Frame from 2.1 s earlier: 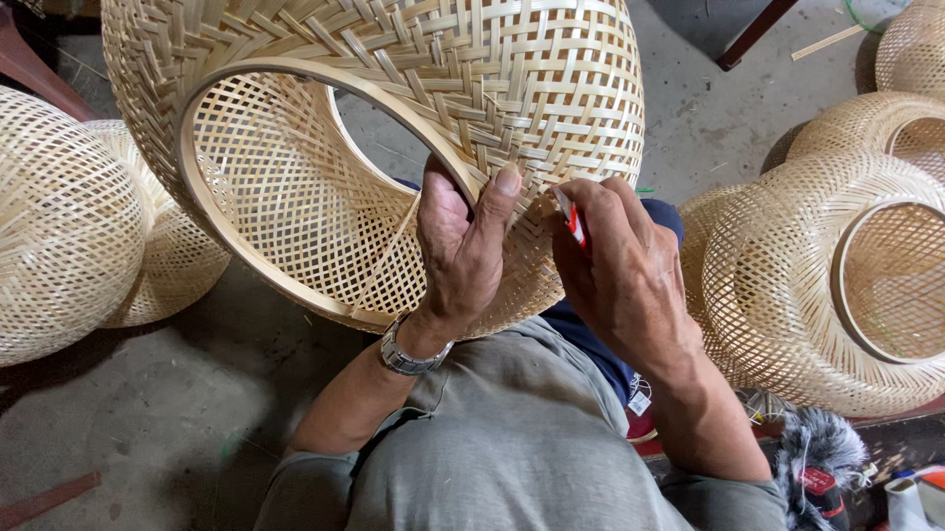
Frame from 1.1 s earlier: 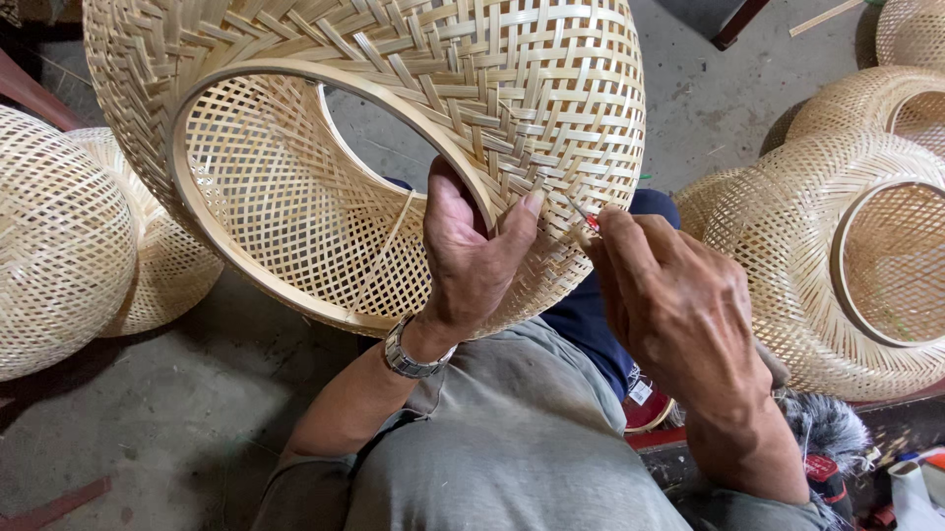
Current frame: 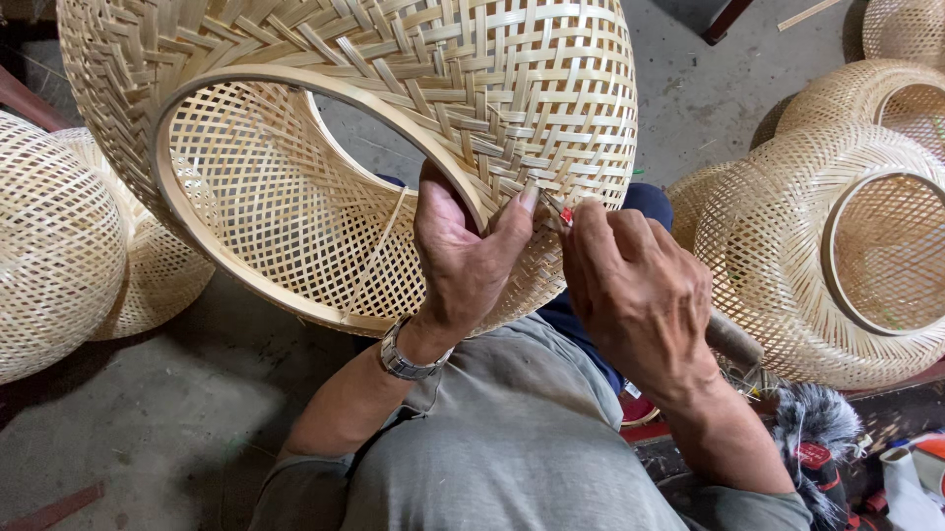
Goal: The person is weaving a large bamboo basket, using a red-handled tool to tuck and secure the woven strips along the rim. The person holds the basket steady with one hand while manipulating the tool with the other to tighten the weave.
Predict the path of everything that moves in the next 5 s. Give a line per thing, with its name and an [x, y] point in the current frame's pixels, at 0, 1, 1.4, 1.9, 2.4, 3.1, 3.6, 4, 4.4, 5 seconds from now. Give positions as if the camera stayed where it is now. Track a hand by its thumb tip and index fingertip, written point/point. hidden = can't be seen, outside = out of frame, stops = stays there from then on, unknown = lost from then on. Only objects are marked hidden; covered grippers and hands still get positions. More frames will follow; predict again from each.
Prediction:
red-handled knife tool: [567, 218] [600, 251] [602, 239] [608, 246] [576, 222] [569, 210] [611, 251] [610, 231] [607, 227] [618, 209]
left hand: [527, 196]/[500, 167] [528, 206]/[491, 167] [535, 209]/[489, 162] [526, 197]/[496, 169] [518, 197]/[490, 157] [526, 203]/[495, 168] [524, 208]/[491, 169] [524, 205]/[496, 168] [526, 207]/[493, 165] [500, 160]/[477, 126]
right hand: [564, 237]/[587, 214] [544, 235]/[556, 188] [545, 228]/[556, 195] [549, 239]/[565, 199] [576, 245]/[597, 229] [572, 230]/[589, 218] [570, 241]/[581, 209] [557, 233]/[556, 183] [553, 233]/[552, 188] [607, 213]/[584, 167]

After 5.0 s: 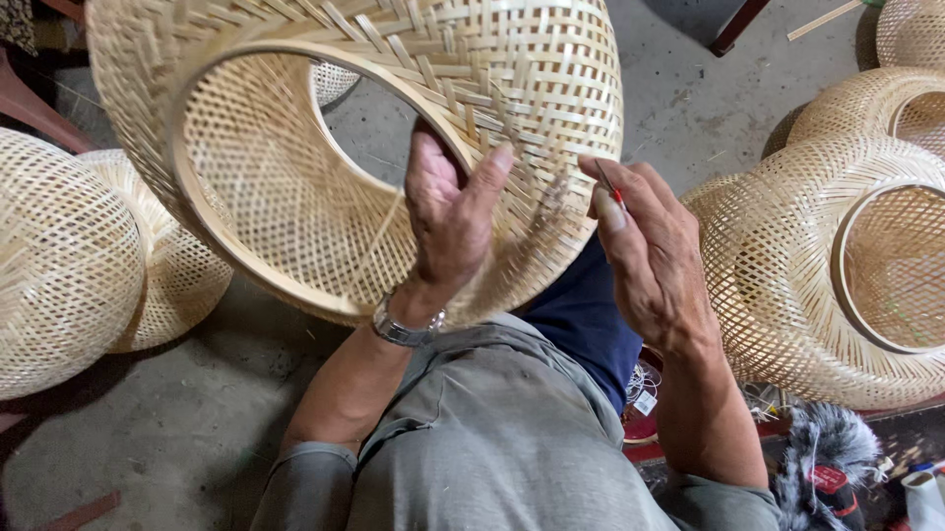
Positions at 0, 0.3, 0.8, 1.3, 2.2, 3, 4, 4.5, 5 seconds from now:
large woven bamboo basket: [357, 125] [382, 115] [379, 119] [375, 122] [373, 122] [372, 124] [355, 98] [324, 111] [324, 116]
red-handled knife tool: [617, 196] [601, 193] [574, 186] [558, 193] [554, 192] [594, 218] [565, 176] [551, 155] [547, 153]
left hand: [504, 150]/[482, 117] [500, 154]/[464, 92] [505, 146]/[484, 120] [513, 156]/[493, 127] [509, 166]/[491, 139] [513, 173]/[495, 147] [476, 99]/[454, 91] [481, 121]/[452, 97] [490, 130]/[462, 102]
right hand: [606, 199]/[586, 156] [606, 214]/[605, 153] [574, 213]/[587, 181] [560, 218]/[563, 182] [557, 211]/[564, 170] [536, 207]/[551, 169] [624, 159]/[616, 108] [548, 179]/[563, 130] [544, 174]/[562, 140]

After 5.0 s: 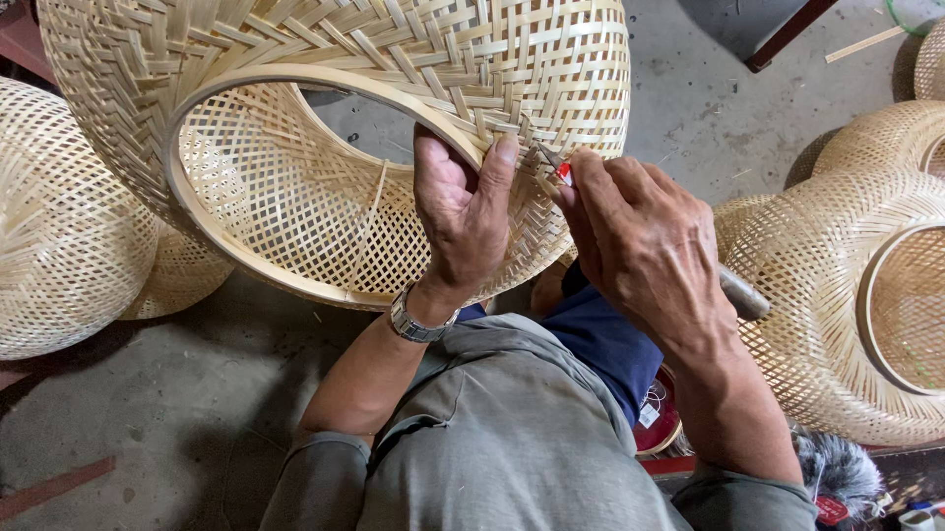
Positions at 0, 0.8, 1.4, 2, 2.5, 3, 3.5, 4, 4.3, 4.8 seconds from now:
large woven bamboo basket: [343, 124] [341, 121] [350, 122] [356, 122] [368, 125] [370, 121] [356, 120] [350, 122] [352, 123] [365, 124]
red-handled knife tool: [564, 173] [561, 183] [561, 181] [563, 179] [558, 187] [562, 191] [548, 206] [541, 174] [552, 175] [561, 187]
left hand: [507, 145]/[480, 117] [507, 153]/[481, 133] [515, 161]/[490, 133] [512, 168]/[490, 138] [496, 165]/[479, 152] [494, 136]/[487, 149] [506, 133]/[501, 152] [518, 140]/[521, 173] [519, 141]/[518, 159] [501, 145]/[488, 127]
right hand: [559, 193]/[579, 160] [557, 203]/[573, 176] [558, 204]/[576, 177] [564, 197]/[586, 194] [555, 209]/[576, 177] [553, 208]/[576, 181] [532, 239]/[590, 138] [536, 220]/[554, 142] [561, 205]/[575, 145] [667, 170]/[659, 171]

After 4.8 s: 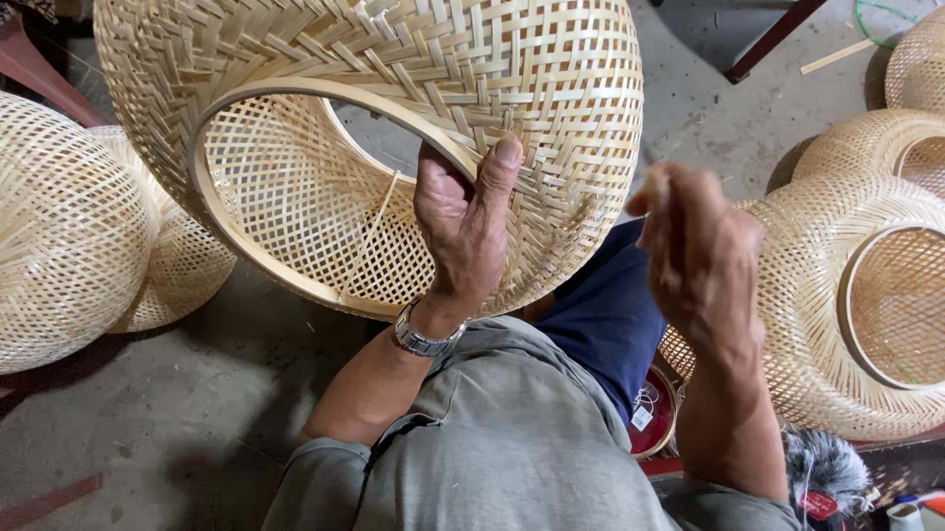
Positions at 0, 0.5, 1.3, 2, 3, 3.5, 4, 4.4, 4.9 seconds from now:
large woven bamboo basket: [369, 130] [371, 129] [374, 129] [375, 130] [379, 132] [382, 132] [383, 131] [386, 132] [393, 137]
red-handled knife tool: [561, 193] [570, 205] [566, 207] [610, 233] [596, 214] [577, 209] [573, 207] [599, 216] [590, 214]
left hand: [505, 152]/[490, 134] [521, 169]/[497, 145] [505, 171]/[491, 158] [509, 177]/[502, 165] [517, 169]/[511, 162] [524, 174]/[518, 168] [516, 177]/[514, 167] [515, 178]/[513, 166] [503, 169]/[503, 165]
right hand: [662, 177]/[653, 178] [572, 229]/[590, 210] [570, 225]/[587, 203] [549, 227]/[571, 179] [590, 236]/[606, 203] [575, 234]/[593, 208] [573, 227]/[591, 206] [587, 232]/[607, 197] [583, 230]/[596, 205]

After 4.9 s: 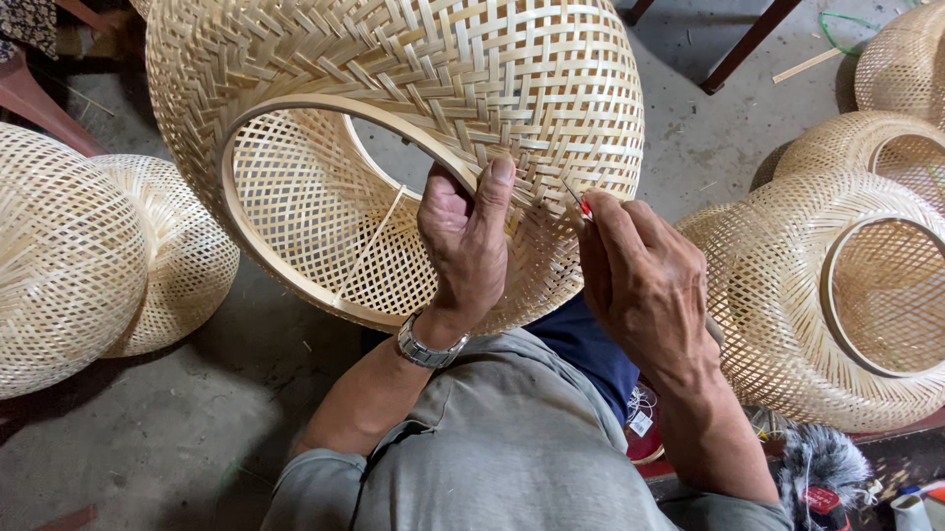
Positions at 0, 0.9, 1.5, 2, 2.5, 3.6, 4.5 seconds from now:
red-handled knife tool: [585, 208] [565, 198] [566, 195] [582, 208] [588, 210] [587, 213] [572, 203]
left hand: [500, 169]/[499, 165] [516, 181]/[503, 159] [518, 179]/[507, 161] [520, 179]/[498, 147] [523, 187]/[501, 155] [508, 176]/[492, 157] [515, 180]/[513, 167]
right hand: [579, 224]/[589, 200] [566, 218]/[584, 198] [572, 216]/[587, 187] [577, 221]/[593, 217] [583, 222]/[592, 214] [581, 233]/[598, 212] [574, 227]/[599, 221]

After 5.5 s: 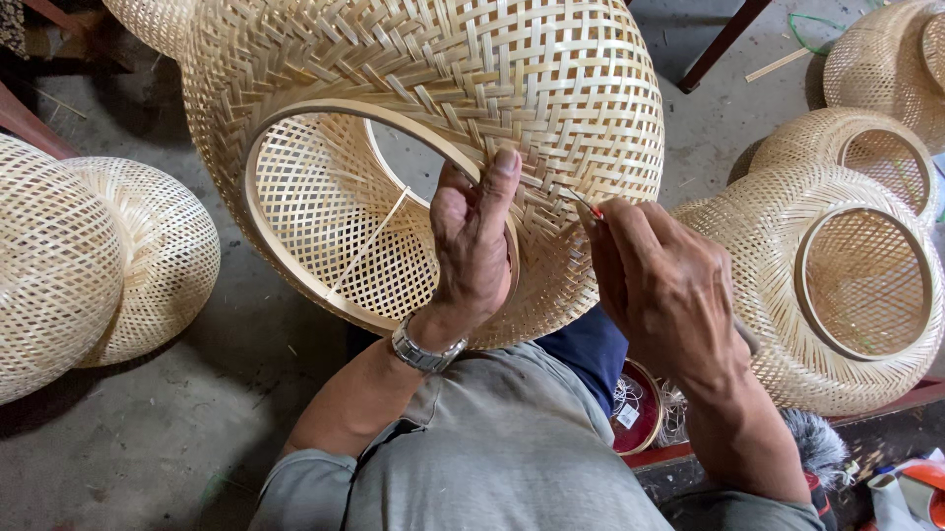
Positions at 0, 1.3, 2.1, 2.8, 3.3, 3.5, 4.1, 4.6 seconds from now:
large woven bamboo basket: [421, 150] [389, 152] [387, 133] [377, 135] [370, 133] [367, 132] [363, 130] [356, 136]
red-handled knife tool: [595, 212] [650, 226] [602, 231] [588, 217] [592, 214] [595, 209] [592, 200] [604, 216]
left hand: [503, 164]/[484, 204] [535, 105]/[499, 74] [522, 107]/[471, 73] [518, 117]/[462, 78] [518, 120]/[462, 88] [518, 122]/[455, 90] [521, 133]/[440, 94] [497, 118]/[455, 106]
right hand: [592, 231]/[606, 229] [592, 219]/[621, 145] [594, 235]/[594, 230] [589, 231]/[602, 230] [591, 224]/[604, 232] [593, 216]/[608, 234] [590, 205]/[607, 230] [599, 225]/[613, 217]

